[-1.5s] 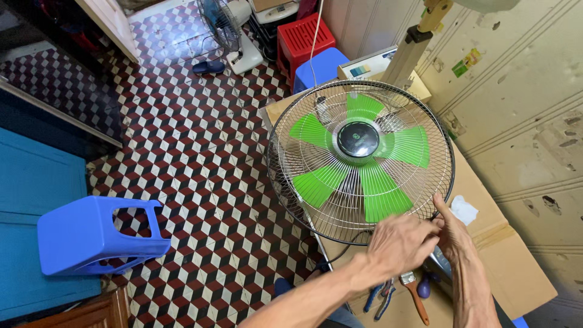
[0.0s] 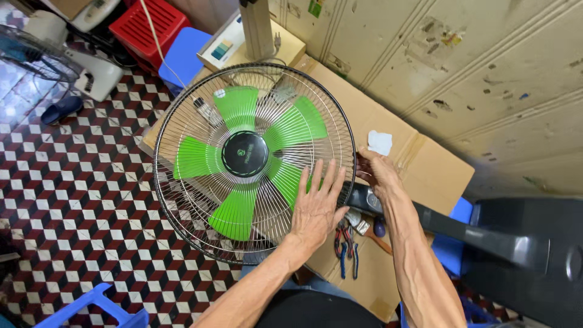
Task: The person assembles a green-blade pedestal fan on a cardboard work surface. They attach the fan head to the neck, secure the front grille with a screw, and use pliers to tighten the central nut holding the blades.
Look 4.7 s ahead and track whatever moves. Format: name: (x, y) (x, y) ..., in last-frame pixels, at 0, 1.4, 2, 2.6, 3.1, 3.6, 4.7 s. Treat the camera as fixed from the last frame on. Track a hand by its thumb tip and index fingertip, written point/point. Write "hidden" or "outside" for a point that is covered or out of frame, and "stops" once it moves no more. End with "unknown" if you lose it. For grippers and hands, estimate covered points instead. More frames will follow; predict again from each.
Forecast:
round wire front fan grille with black rim: (251, 159) (249, 175) (257, 172) (269, 185) (265, 186) (258, 177) (256, 181)
left hand: (347, 209)/(342, 167) (337, 212)/(348, 185) (339, 208)/(348, 177) (335, 178)/(338, 140) (335, 179)/(339, 140) (333, 179)/(338, 140) (340, 221)/(351, 187)
right hand: (357, 149)/(356, 158) (355, 198)/(352, 202) (371, 179)/(371, 179) (371, 138)/(373, 152) (374, 140)/(379, 152) (376, 180)/(370, 182) (369, 182)/(366, 190)

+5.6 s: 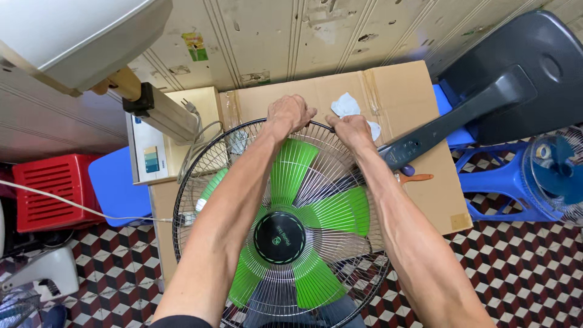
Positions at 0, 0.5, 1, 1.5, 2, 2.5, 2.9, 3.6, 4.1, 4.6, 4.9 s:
round wire front fan grille with black rim: (281, 235) (277, 237) (278, 229) (279, 227) (273, 224) (271, 223) (268, 228) (284, 221) (281, 229) stops
left hand: (316, 110)/(300, 117) (317, 110)/(297, 113) (355, 125)/(328, 124) (407, 201)/(391, 191) (408, 201)/(393, 192) (414, 253)/(393, 243) (399, 241)/(395, 237) (273, 96)/(267, 112) (276, 96)/(264, 109) stops
right hand: (329, 118)/(339, 134) (330, 119)/(339, 131) (386, 177)/(382, 189) (400, 204)/(393, 219) (407, 205)/(397, 216) (393, 249)/(381, 261) (394, 249)/(382, 266) (313, 102)/(322, 114) (299, 102)/(315, 118) (287, 105)/(306, 118) (278, 105)/(297, 113)

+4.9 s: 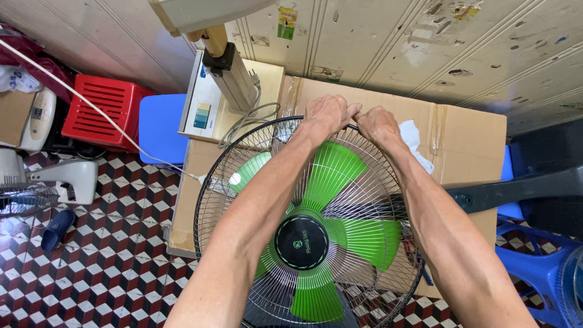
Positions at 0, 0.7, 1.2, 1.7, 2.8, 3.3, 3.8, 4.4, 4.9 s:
round wire front fan grille with black rim: (305, 237) (301, 238) (312, 234) (301, 240) (303, 223) (312, 226) (318, 249) (323, 253) (316, 248)
left hand: (358, 106)/(340, 114) (357, 103)/(335, 117) (432, 249)/(423, 205) (423, 270)/(411, 218) (213, 285)/(218, 275) (354, 325)/(354, 322) (380, 323)/(371, 313) (377, 320)/(361, 307) (385, 311)/(384, 299)
right hand: (352, 112)/(367, 127) (379, 131)/(382, 147) (421, 177)/(414, 186) (416, 175)/(416, 183) (417, 240)/(410, 240) (423, 251)/(413, 255) (422, 265)/(408, 272) (427, 277)/(407, 264) (413, 260)/(412, 261)

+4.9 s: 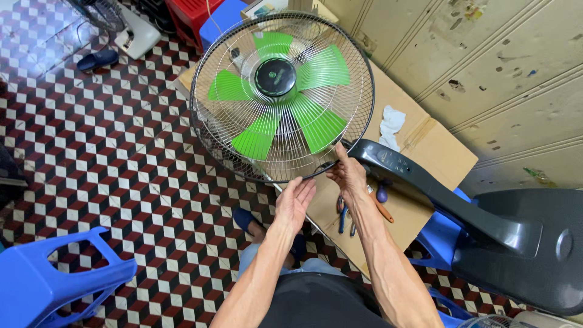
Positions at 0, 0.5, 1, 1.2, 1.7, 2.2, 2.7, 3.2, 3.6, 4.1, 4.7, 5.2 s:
round wire front fan grille with black rim: (280, 89) (281, 93) (276, 91) (272, 97) (266, 94) (266, 89) (267, 82) (267, 81) (269, 80) (278, 67) (287, 72) (282, 67)
red-handled pliers: (341, 202) (341, 202) (341, 202) (341, 202) (341, 202) (341, 202) (341, 202) (341, 202) (341, 202) (341, 202) (341, 202) (334, 184)
left hand: (298, 179)/(302, 179) (297, 177)/(301, 177) (270, 175)/(282, 181) (250, 173)/(269, 177) (280, 130)/(258, 96) (275, 127)/(262, 102) (340, 87)/(343, 68) (368, 96)/(362, 94) (377, 101)/(362, 100) (362, 120)/(352, 112) (373, 118)/(353, 114) (375, 111)/(361, 108)
right hand: (341, 147)/(340, 162) (339, 148)/(334, 160) (359, 139)/(355, 143) (363, 122)/(358, 123) (358, 105)/(357, 111) (368, 101)/(364, 112) (361, 97)/(356, 105) (370, 108)/(369, 110) (352, 125)/(350, 117) (334, 158)/(334, 156) (342, 204)/(346, 203) (328, 194)/(341, 190)

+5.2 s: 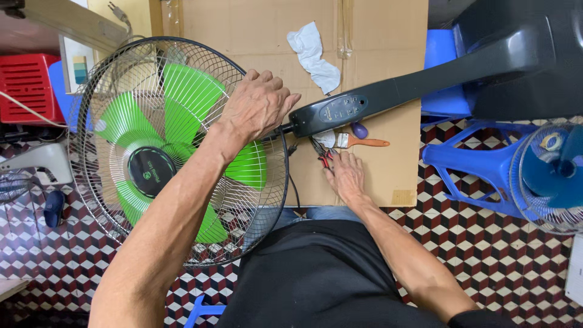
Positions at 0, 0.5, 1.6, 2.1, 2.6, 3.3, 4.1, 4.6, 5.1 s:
round wire front fan grille with black rim: (169, 159) (148, 161) (142, 166) (142, 168) (145, 170) (156, 170) (166, 160) (160, 159) (157, 167)
red-handled pliers: (324, 157) (328, 160) (303, 138) (306, 140) (306, 139) (305, 141) (299, 141) (300, 140) (304, 140)
left hand: (296, 97)/(281, 101) (218, 118)/(203, 99) (226, 131)/(209, 109) (227, 132)/(210, 111) (229, 134)/(212, 111) (231, 133)/(213, 111) (281, 112)/(271, 106) (288, 114)/(276, 109) (276, 119)/(261, 112)
right hand: (326, 173)/(334, 159) (331, 158)/(323, 156) (307, 144)/(299, 121) (307, 145)/(300, 124) (304, 144)/(307, 134) (294, 143)/(306, 131) (298, 143)/(306, 141) stops

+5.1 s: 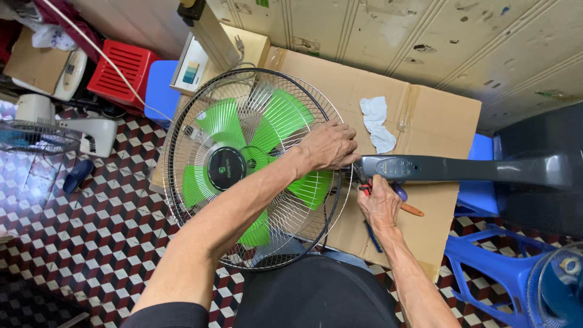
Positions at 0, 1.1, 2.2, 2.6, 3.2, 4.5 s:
round wire front fan grille with black rim: (242, 169) (236, 165) (257, 168) (248, 176) (255, 191) outside
left hand: (357, 160)/(343, 151) (332, 187)/(311, 156) (194, 235)/(210, 225) (164, 223)/(187, 219) (141, 235)/(162, 225) (497, 297)/(474, 270)
right hand: (364, 185)/(372, 185) (356, 98)/(359, 86) (313, 133)/(317, 111) (321, 136)/(328, 111) (367, 142)/(367, 135) outside

